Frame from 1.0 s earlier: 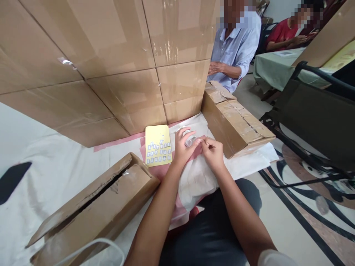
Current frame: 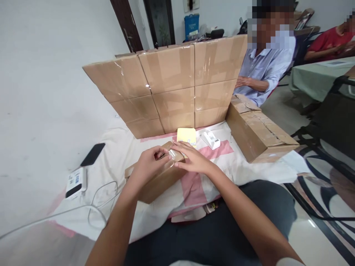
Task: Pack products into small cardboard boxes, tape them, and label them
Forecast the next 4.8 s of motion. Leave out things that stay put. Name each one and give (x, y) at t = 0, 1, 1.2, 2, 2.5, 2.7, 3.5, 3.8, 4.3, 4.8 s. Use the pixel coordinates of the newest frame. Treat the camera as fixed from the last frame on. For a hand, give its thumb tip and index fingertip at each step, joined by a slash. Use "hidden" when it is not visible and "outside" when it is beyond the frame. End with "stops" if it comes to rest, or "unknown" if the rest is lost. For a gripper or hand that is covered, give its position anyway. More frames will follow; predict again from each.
small cardboard box: (157, 174) (159, 174) (159, 173) (160, 170) (148, 173) (147, 173) (147, 174) (145, 175) (148, 175) (150, 173)
strip of clear tape: (172, 154) (171, 154) (170, 153) (161, 168) stops
small white label sticker: hidden hidden hidden hidden hidden hidden hidden (191, 137) (184, 155) (174, 160)
left hand: (170, 156)/(167, 157) (172, 154)/(165, 149) (172, 154)/(163, 144) (162, 148)/(158, 138) (150, 184)/(147, 160) (151, 184)/(147, 160) (151, 183)/(149, 160) stops
right hand: (175, 166)/(170, 147) (176, 171)/(171, 150) (177, 170)/(171, 150) (194, 139)/(191, 135) (192, 141)/(188, 142) (187, 145)/(188, 144) (188, 141)/(186, 142) (192, 136)/(191, 140) (181, 153)/(184, 158) (172, 161)/(174, 164)

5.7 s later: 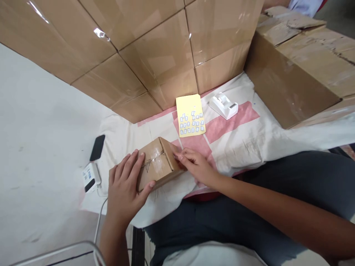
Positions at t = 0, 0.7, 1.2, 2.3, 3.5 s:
small white label sticker: (176, 155) (175, 156) (175, 157) (321, 87) (321, 87)
left hand: (152, 178)/(144, 154) (152, 178)/(144, 154) (150, 178)/(145, 155) (151, 182)/(147, 157) (169, 167)/(167, 156)
right hand: (179, 154)/(179, 165) (179, 155)/(172, 161) (178, 159)/(170, 158) (177, 178)/(174, 137) unknown

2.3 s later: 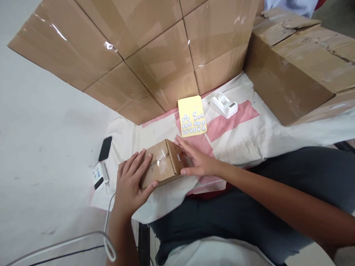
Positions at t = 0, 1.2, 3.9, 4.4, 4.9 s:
small cardboard box: (156, 164) hidden hidden (304, 61) (304, 61)
small cardboard box: hidden hidden (76, 134) (152, 154) (100, 201)
left hand: (156, 178)/(151, 155) (172, 165)/(170, 155) unknown

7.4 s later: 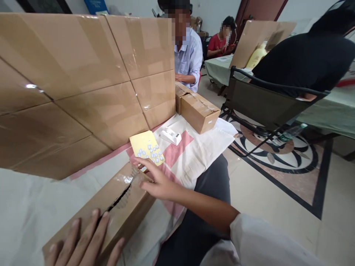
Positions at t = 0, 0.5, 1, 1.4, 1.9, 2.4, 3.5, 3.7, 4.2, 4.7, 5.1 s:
small cardboard box: (105, 218) (107, 216) (109, 214) (114, 214) (115, 213) (117, 213) (117, 215) (120, 215) (119, 209) (118, 209) (115, 212)
strip of clear tape: hidden hidden hidden hidden hidden hidden (176, 137) (177, 137) (177, 138) (178, 144) (182, 151)
right hand: (139, 181)/(135, 159) (174, 130)/(175, 136) (173, 135)/(175, 136) (168, 131)/(173, 135) (170, 130)/(175, 136) (169, 133)/(173, 134) (174, 133)/(175, 136) (175, 133)/(177, 137) (175, 137)/(177, 140) (178, 144)/(184, 147) (186, 150)/(199, 158)

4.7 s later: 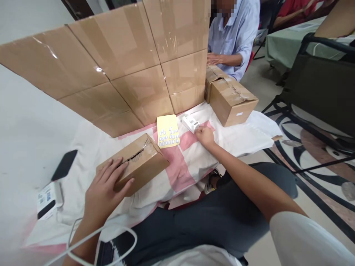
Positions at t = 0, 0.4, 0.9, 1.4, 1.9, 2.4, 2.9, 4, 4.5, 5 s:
strip of clear tape: (196, 131) (188, 133) (169, 167) (162, 170) (141, 147) (145, 141) (146, 143) (148, 141) (147, 142) (144, 144)
left hand: (131, 178)/(128, 162) (147, 177)/(146, 170) (169, 171)/(170, 169) (158, 174)/(162, 177) (137, 150)/(135, 158) (147, 143)/(137, 143) (144, 144)/(137, 146) (151, 150)/(139, 144) (149, 151)/(133, 146) (144, 145)/(124, 146)
right hand: (197, 131)/(202, 135) (192, 133)/(206, 145) (174, 168)/(180, 176) (165, 167)/(175, 165) (176, 144)/(182, 140) (173, 143)/(178, 137) (156, 153)/(145, 142) (157, 154)/(149, 145) stops

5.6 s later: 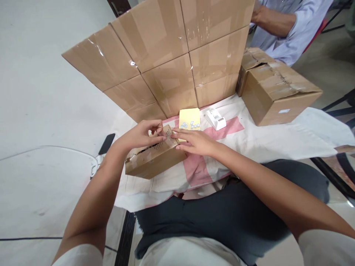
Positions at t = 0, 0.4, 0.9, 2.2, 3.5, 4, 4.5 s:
small cardboard box: (156, 154) (155, 154) (154, 154) (152, 161) (140, 154) (140, 154) (150, 153)
strip of clear tape: (168, 135) (168, 133) (166, 132) (167, 135) (165, 144) stops
left hand: (166, 139)/(154, 135) (167, 135)/(159, 132) (167, 137)/(160, 132) (167, 127)/(165, 125) (156, 151)/(165, 138) (162, 164)/(166, 160) (136, 147)/(135, 140)
right hand: (176, 148)/(169, 137) (176, 148)/(169, 137) (176, 150)/(167, 138) (174, 154)/(170, 141) (194, 127)/(193, 126) (196, 127)/(194, 125) (196, 130)/(194, 127)

